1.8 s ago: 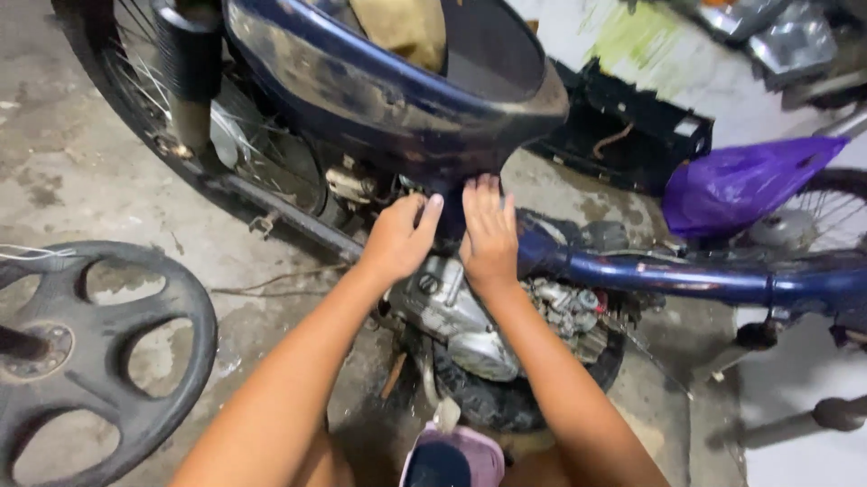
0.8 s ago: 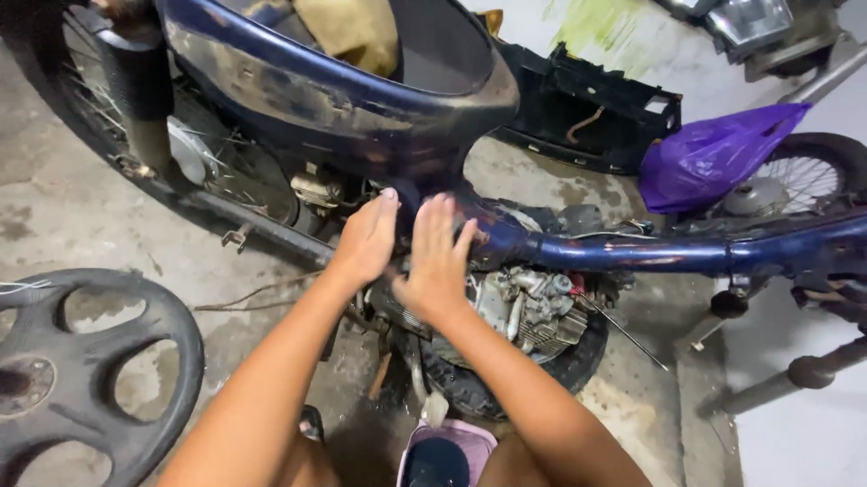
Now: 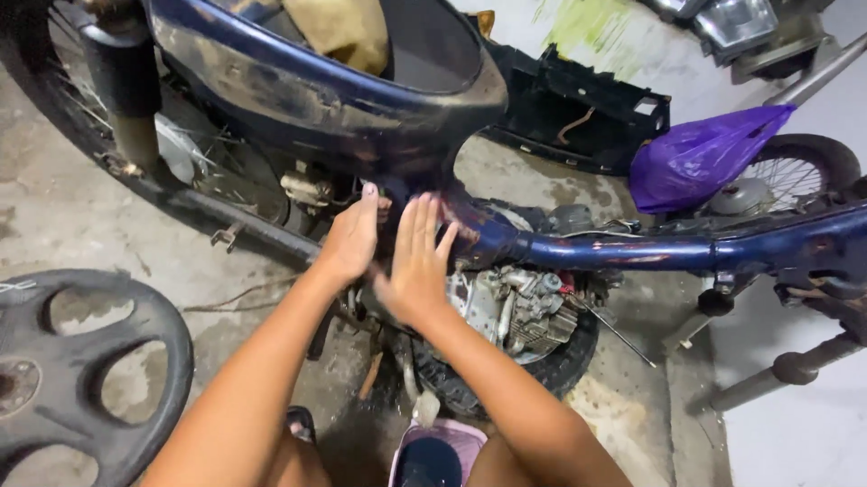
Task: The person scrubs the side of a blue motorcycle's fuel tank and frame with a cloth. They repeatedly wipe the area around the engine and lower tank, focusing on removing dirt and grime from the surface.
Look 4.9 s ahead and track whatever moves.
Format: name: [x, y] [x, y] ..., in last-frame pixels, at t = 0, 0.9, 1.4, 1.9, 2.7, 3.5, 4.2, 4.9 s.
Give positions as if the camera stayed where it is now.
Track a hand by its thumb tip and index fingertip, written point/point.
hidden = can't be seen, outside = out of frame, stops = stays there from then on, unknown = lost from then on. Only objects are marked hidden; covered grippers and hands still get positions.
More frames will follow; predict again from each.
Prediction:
left hand: [367, 182]/[392, 206] [351, 183]/[389, 207] [348, 187]/[386, 210] [355, 181]/[392, 206] stops
right hand: [375, 258]/[416, 198] [374, 234]/[427, 184] [362, 253]/[411, 196] [365, 263]/[409, 204] [366, 254]/[419, 196] [374, 249]/[420, 198] [372, 238]/[422, 183] [367, 250]/[411, 195]

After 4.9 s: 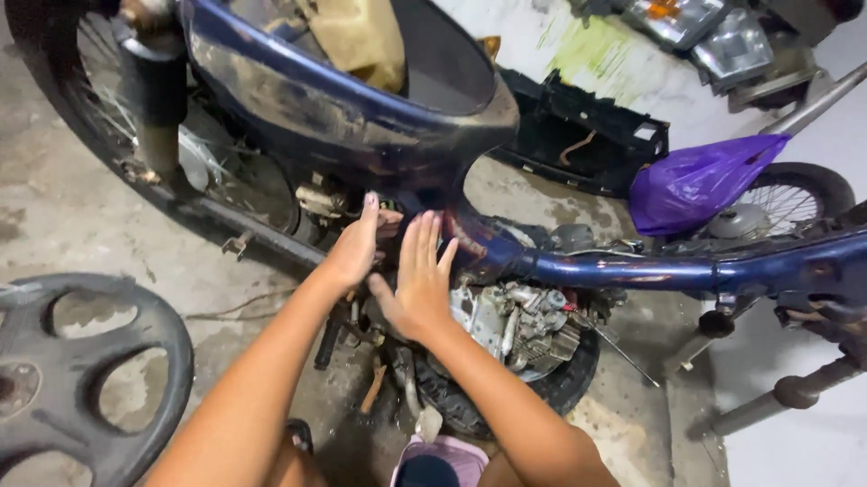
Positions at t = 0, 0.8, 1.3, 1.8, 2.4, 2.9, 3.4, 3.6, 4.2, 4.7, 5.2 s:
small grey scrubbing cloth: hidden hidden [461, 196] [479, 222] [480, 231] [467, 229] [475, 247] [454, 226] [448, 231] [460, 238] [444, 205]
left hand: [372, 196]/[401, 221] [372, 198]/[399, 221] [387, 202]/[401, 217] [431, 206]/[410, 230] [456, 227]/[411, 238] [417, 205]/[404, 242] [398, 206]/[388, 247] [399, 204]/[390, 245] [397, 205]/[392, 243] [396, 206]/[397, 240] [396, 207]/[397, 238]
right hand: [375, 261]/[420, 208] [376, 258]/[427, 205] [404, 241]/[450, 194] [450, 278]/[468, 222] [458, 293]/[469, 237] [439, 290]/[453, 234] [451, 301]/[460, 254] [427, 277]/[440, 230] [424, 283]/[434, 235] [437, 291]/[447, 243] [413, 260]/[430, 211]

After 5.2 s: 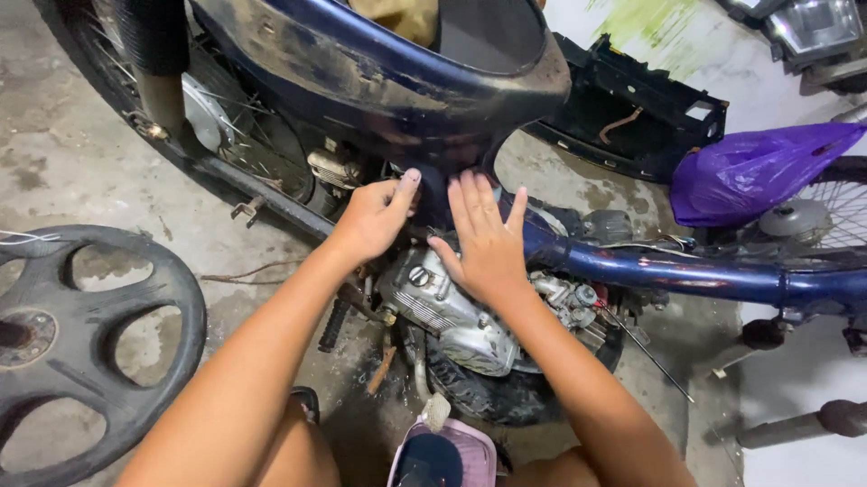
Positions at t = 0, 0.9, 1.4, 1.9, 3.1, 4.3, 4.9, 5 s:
small grey scrubbing cloth: [469, 180] [472, 215] [471, 195] [466, 166] [469, 168] [467, 165] hidden hidden
right hand: [430, 239]/[451, 185] [444, 268]/[456, 219] [438, 252]/[453, 201] [423, 224]/[448, 169] [424, 228]/[450, 173] [420, 228]/[448, 173] [415, 230]/[473, 179] [413, 241]/[471, 188]

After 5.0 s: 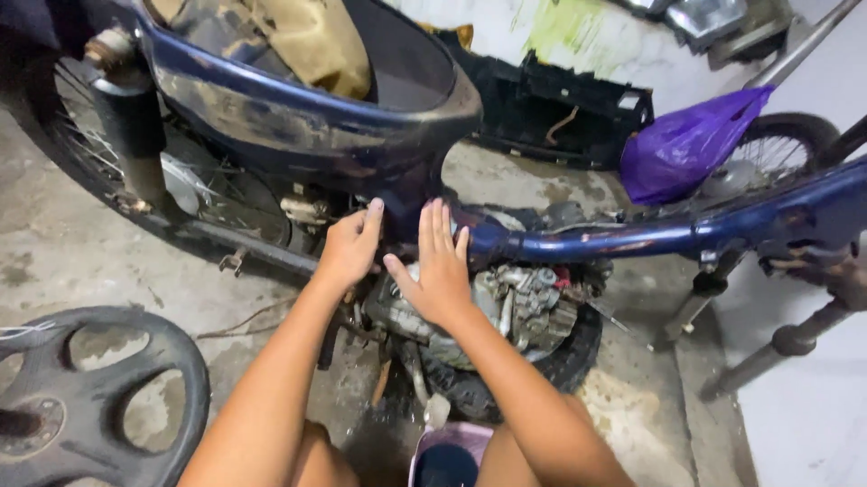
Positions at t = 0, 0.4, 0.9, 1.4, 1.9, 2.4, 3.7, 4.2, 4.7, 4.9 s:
small grey scrubbing cloth: hidden hidden hidden hidden hidden hidden [461, 222] [484, 243] [465, 230] [458, 228]
left hand: [379, 210]/[385, 236] [378, 210]/[384, 238] [377, 210]/[383, 236] [380, 216]/[388, 240] [375, 213]/[382, 241] [377, 216]/[385, 243] [397, 238]/[386, 226] [392, 249]/[377, 224] [394, 240]/[391, 231] [393, 241]/[391, 234]
right hand: [387, 262]/[428, 209] [401, 251]/[431, 198] [398, 270]/[433, 200] [395, 267]/[434, 207] [395, 264]/[433, 199] [398, 256]/[438, 205] [458, 282]/[452, 228] [497, 274]/[474, 255] [479, 258]/[455, 237] [477, 257]/[448, 236]

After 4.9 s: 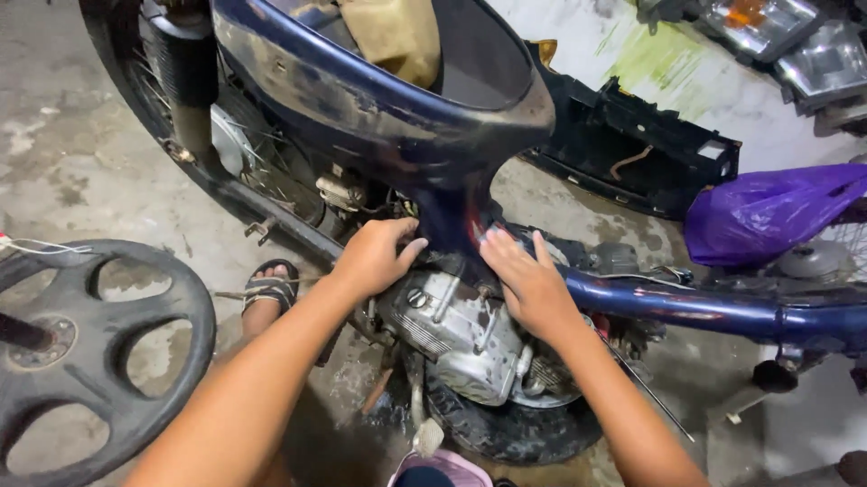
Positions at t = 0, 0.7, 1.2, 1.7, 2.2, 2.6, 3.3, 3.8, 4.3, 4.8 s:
small grey scrubbing cloth: [493, 238] [487, 261] [464, 234] [468, 208] [464, 197] [460, 207] [464, 253] [469, 235] [466, 214] [466, 221]
right hand: [506, 274]/[480, 245] [504, 302]/[476, 268] [478, 274]/[453, 240] [439, 258]/[453, 211] [430, 249]/[447, 201] [432, 253]/[446, 209] [446, 286]/[451, 244] [443, 279]/[451, 233] [435, 264]/[446, 215] [437, 272]/[446, 224]

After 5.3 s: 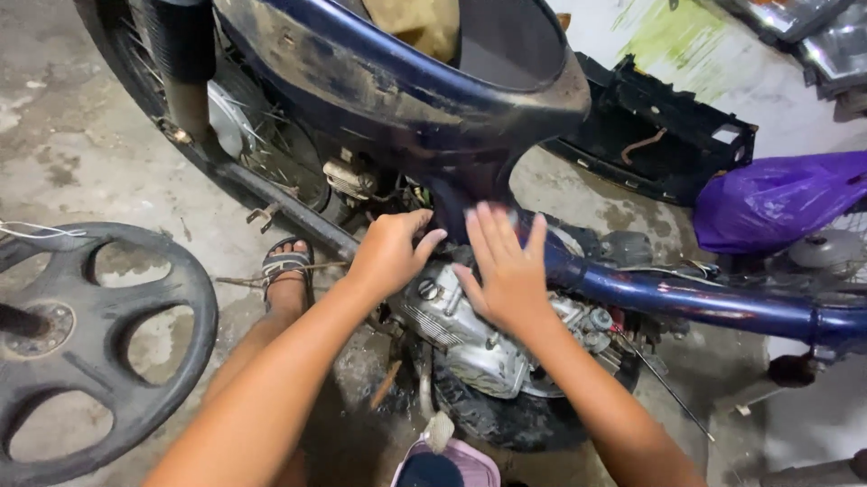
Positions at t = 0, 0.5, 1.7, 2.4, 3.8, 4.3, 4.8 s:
small grey scrubbing cloth: [488, 214] [483, 207] [469, 202] [484, 214] [481, 203] stops
right hand: [454, 265]/[466, 216] [445, 256]/[460, 206] [437, 259]/[453, 203] [447, 266]/[462, 214] [442, 258]/[457, 206] stops

